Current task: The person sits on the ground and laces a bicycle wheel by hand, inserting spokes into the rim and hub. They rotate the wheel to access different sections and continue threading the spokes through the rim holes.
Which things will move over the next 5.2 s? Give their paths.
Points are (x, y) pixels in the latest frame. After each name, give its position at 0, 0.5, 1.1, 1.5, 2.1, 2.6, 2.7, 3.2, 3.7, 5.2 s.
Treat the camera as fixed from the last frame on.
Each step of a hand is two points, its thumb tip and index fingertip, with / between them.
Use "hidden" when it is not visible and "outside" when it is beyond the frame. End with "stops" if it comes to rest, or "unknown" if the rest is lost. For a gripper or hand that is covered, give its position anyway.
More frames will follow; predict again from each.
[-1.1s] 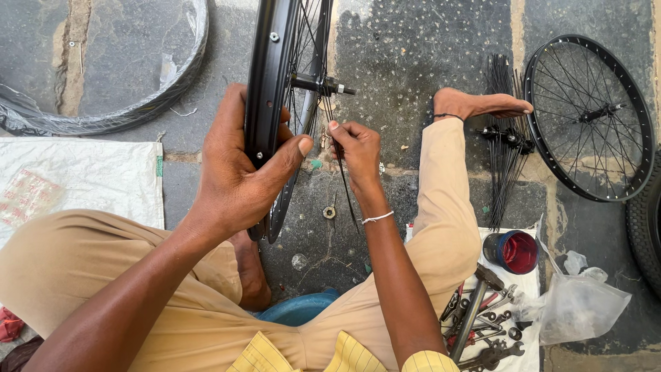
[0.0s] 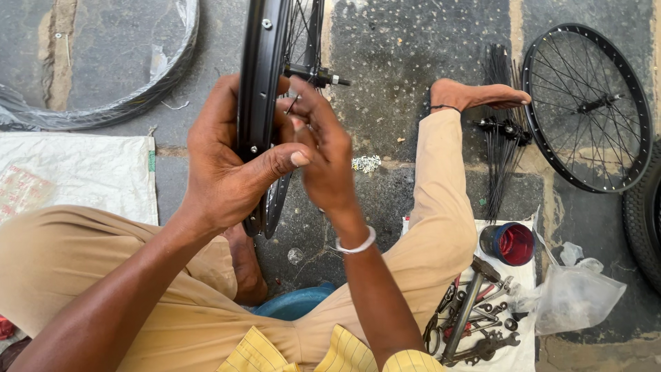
black partly laced bicycle wheel: (283, 85) (279, 76) (272, 75) (270, 75) (268, 78) (284, 85) (282, 80) (272, 91) (267, 81) (237, 91)
thin black spoke: (294, 103) (318, 89) (325, 110) (315, 105) (303, 152) hidden hidden hidden hidden hidden
small silver spoke nipple: hidden hidden hidden hidden hidden hidden hidden hidden (376, 171) (289, 118)
left hand: (307, 151)/(279, 92) (304, 145)/(274, 89) (300, 137)/(269, 89) (298, 135)/(268, 88) (297, 137)/(269, 91) (306, 166)/(289, 97) (307, 162)/(287, 93) (311, 144)/(272, 89) (305, 155)/(277, 125) (319, 161)/(293, 121)
right hand: (303, 124)/(302, 101) (302, 104)/(309, 112) (312, 115)/(321, 113) (312, 107)/(315, 106) (298, 132)/(309, 134) (298, 115)/(292, 86) (280, 119)/(275, 77) (386, 168)/(385, 165) (371, 170)/(377, 167) (298, 119)/(272, 63)

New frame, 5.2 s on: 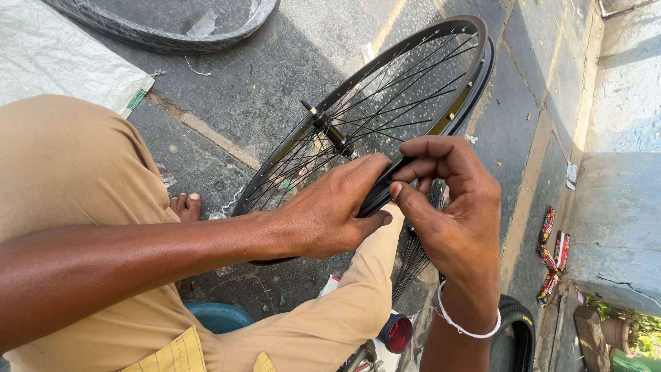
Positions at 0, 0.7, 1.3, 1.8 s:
black partly laced bicycle wheel: (353, 138) (383, 143) (390, 159) (393, 159)
left hand: (385, 219)/(382, 183) (388, 161)/(393, 128) (373, 135)/(372, 113) (377, 141)/(374, 116)
right hand: (397, 187)/(408, 147) (371, 174)/(363, 142) (359, 154)/(343, 131) (361, 148)/(338, 131)

